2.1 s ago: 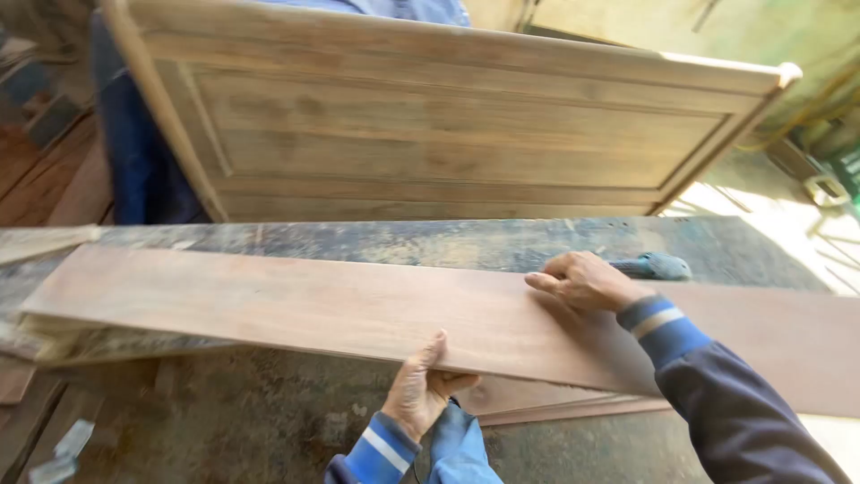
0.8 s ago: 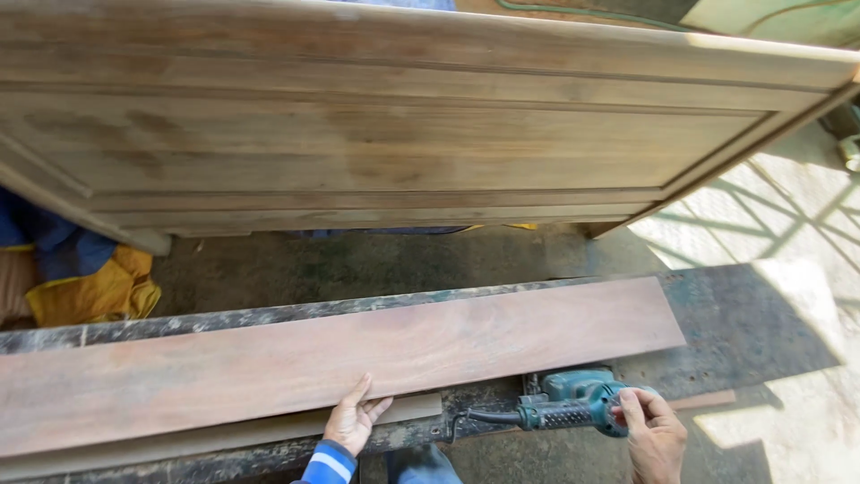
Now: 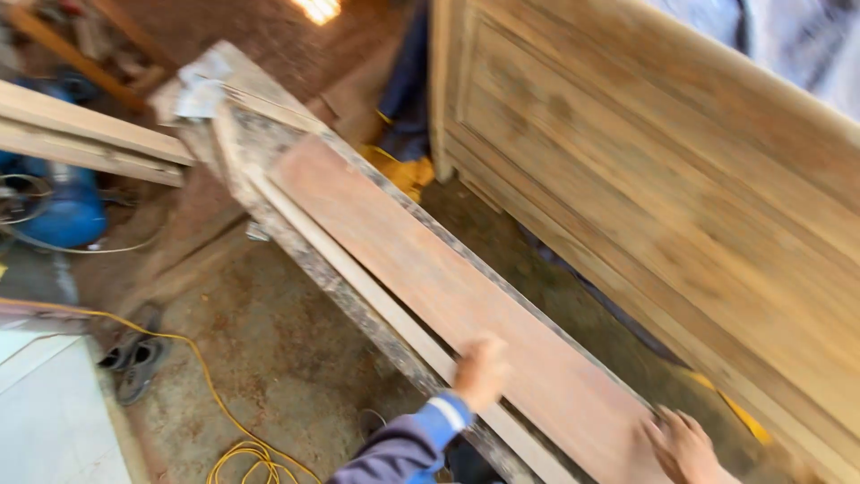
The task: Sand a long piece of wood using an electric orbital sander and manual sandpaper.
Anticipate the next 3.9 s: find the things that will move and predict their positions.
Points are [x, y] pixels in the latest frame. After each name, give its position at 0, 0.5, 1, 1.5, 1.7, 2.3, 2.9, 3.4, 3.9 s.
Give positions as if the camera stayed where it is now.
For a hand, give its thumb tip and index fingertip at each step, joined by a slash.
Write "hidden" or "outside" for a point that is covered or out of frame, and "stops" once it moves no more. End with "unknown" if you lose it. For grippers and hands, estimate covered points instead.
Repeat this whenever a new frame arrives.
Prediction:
long reddish wooden plank: [477, 316] [503, 343] [545, 418] stops
teal electric orbital sander: hidden hidden outside outside outside outside [499, 339] [487, 319] [466, 299]
left hand: [512, 376]/[510, 357] [499, 382]/[488, 353] [558, 413]/[564, 377] [562, 430]/[573, 385] [576, 464]/[582, 425] [336, 298]/[336, 284] [252, 312]/[254, 299] [314, 266]/[322, 253] [463, 250]/[463, 247]
right hand: [654, 435]/[653, 416] [680, 481]/[682, 468] outside outside unknown

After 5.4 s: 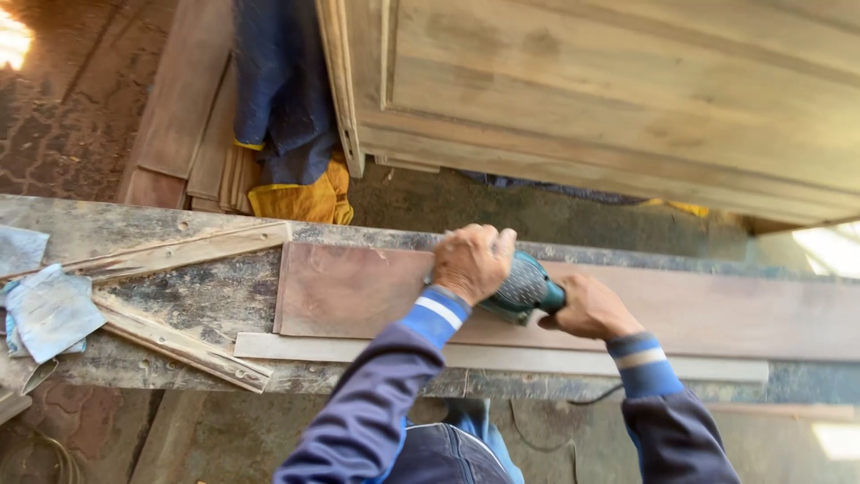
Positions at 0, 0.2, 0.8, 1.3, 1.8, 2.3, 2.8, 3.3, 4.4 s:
teal electric orbital sander: [513, 282] [562, 288] [654, 297] [564, 281] [437, 261] [327, 250] [406, 259] [546, 274] [597, 305]
left hand: [510, 230]/[494, 247] [566, 236]/[548, 250] [676, 263]/[648, 268] [562, 242]/[545, 254] [404, 216]/[404, 235] [285, 198]/[293, 209] [364, 206]/[371, 232] [526, 226]/[521, 246] [590, 268]/[577, 280]
right hand: [543, 323]/[550, 301] [592, 326]/[596, 307] [679, 335]/[686, 318] [602, 309]/[602, 288] [479, 285]/[482, 267] [373, 271]/[385, 257] [449, 284]/[458, 268] [582, 303]/[595, 288] [630, 331]/[629, 309]

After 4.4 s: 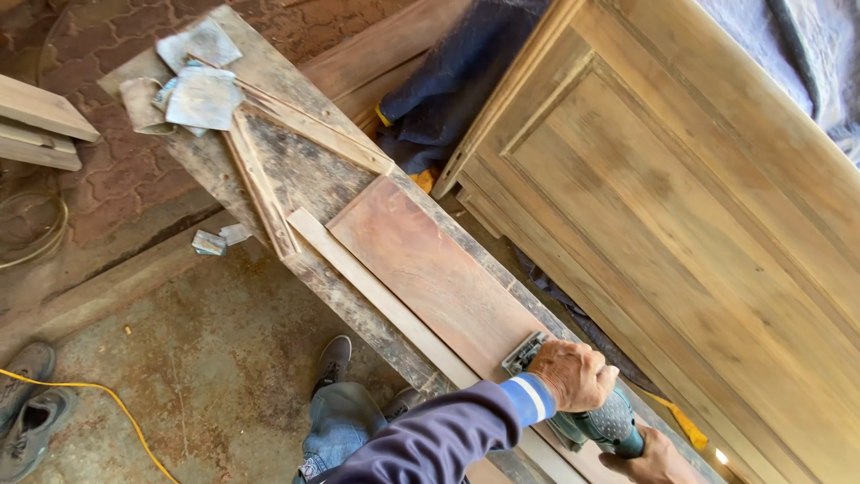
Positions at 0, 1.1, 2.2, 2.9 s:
teal electric orbital sander: [591, 410] [406, 247] [521, 378] [438, 308]
left hand: [613, 366]/[593, 372] [414, 190]/[405, 203] [523, 325]/[508, 343] [441, 255]/[427, 274]
right hand: [602, 458]/[611, 440] [421, 288]/[434, 282] [536, 421]/[546, 395] [458, 357]/[472, 346]

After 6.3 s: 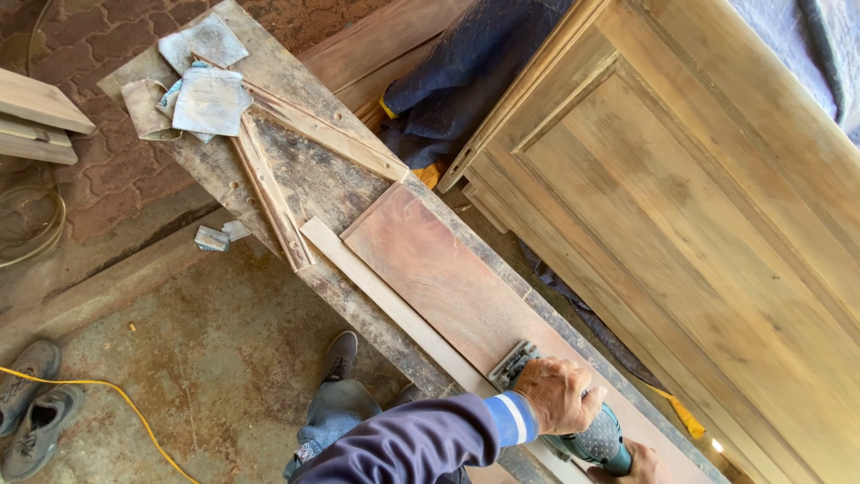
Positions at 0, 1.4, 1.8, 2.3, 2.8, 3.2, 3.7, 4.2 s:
teal electric orbital sander: [580, 423] [493, 346] [467, 322] [428, 280] [393, 235] [394, 230] [402, 263] [468, 347]
left hand: [602, 392]/[580, 387] [503, 298]/[490, 303] [473, 272]/[461, 280] [430, 224]/[421, 237] [392, 177]/[386, 187] [394, 173]/[390, 183] [406, 212]/[393, 221] [494, 317]/[470, 310]
right hand: [591, 471]/[598, 451] [515, 394]/[528, 381] [486, 367]/[496, 353] [448, 326]/[459, 314] [412, 278]/[423, 265] [415, 275]/[425, 262] [422, 308]/[432, 297] [484, 389]/[491, 372]

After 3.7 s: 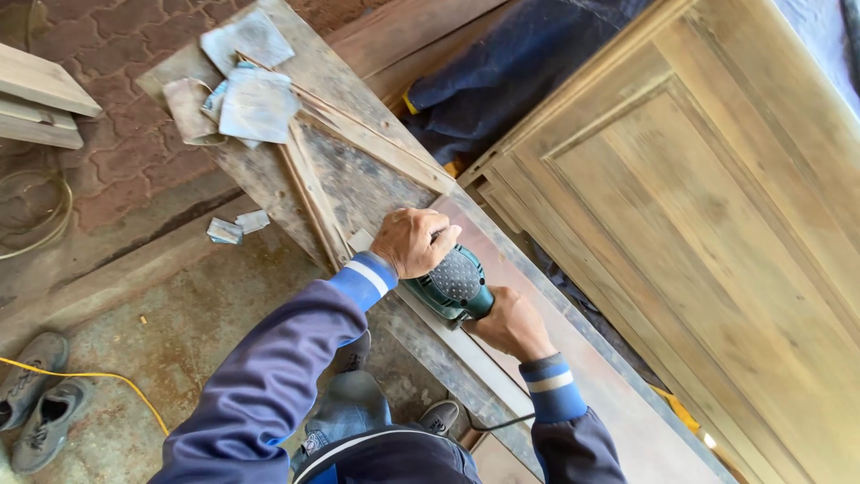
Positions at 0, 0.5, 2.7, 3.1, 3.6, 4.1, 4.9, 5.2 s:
teal electric orbital sander: [449, 278] [510, 363] outside [601, 454] [583, 443] [559, 397] [486, 323] [457, 291]
left hand: [458, 229]/[442, 236] [541, 336]/[513, 327] [663, 469]/[632, 453] [642, 447]/[612, 434] [620, 435]/[592, 423] [595, 376]/[566, 369] [512, 285]/[485, 288] [476, 247]/[454, 253]
right hand: [466, 324]/[475, 311] [525, 405]/[530, 388] unknown

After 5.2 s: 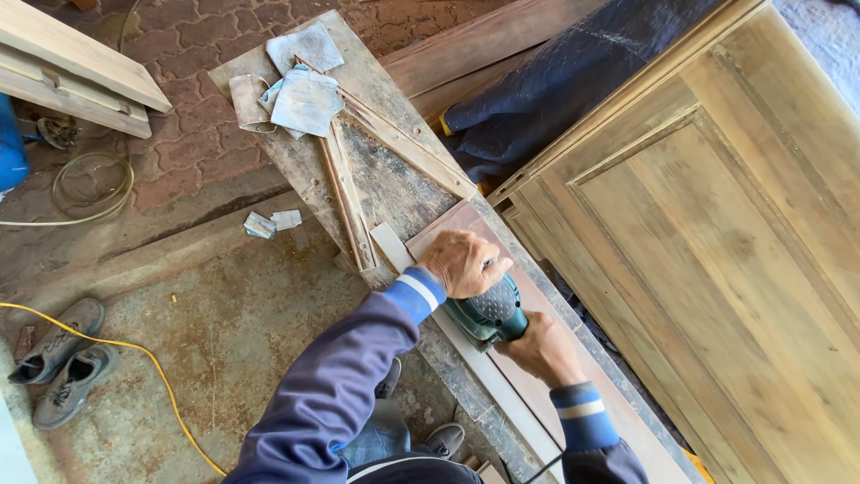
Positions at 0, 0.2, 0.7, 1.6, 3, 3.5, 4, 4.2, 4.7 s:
teal electric orbital sander: [486, 305] [473, 283] [469, 274] [619, 418] outside [662, 457] [644, 429] [632, 416] [592, 374]
left hand: [509, 261]/[486, 266] [495, 238]/[472, 244] [489, 228]/[471, 232] [658, 382]/[624, 384] [738, 475]/[705, 469] [711, 433]/[675, 427] [688, 398]/[655, 394] [677, 384]/[645, 381] [629, 338]/[602, 337]
right hand: [499, 346]/[506, 333] [489, 327]/[494, 312] [485, 315]/[491, 301] [628, 464]/[638, 455] outside outside [651, 470]/[664, 466] [644, 460]/[654, 455] [606, 417]/[615, 413]

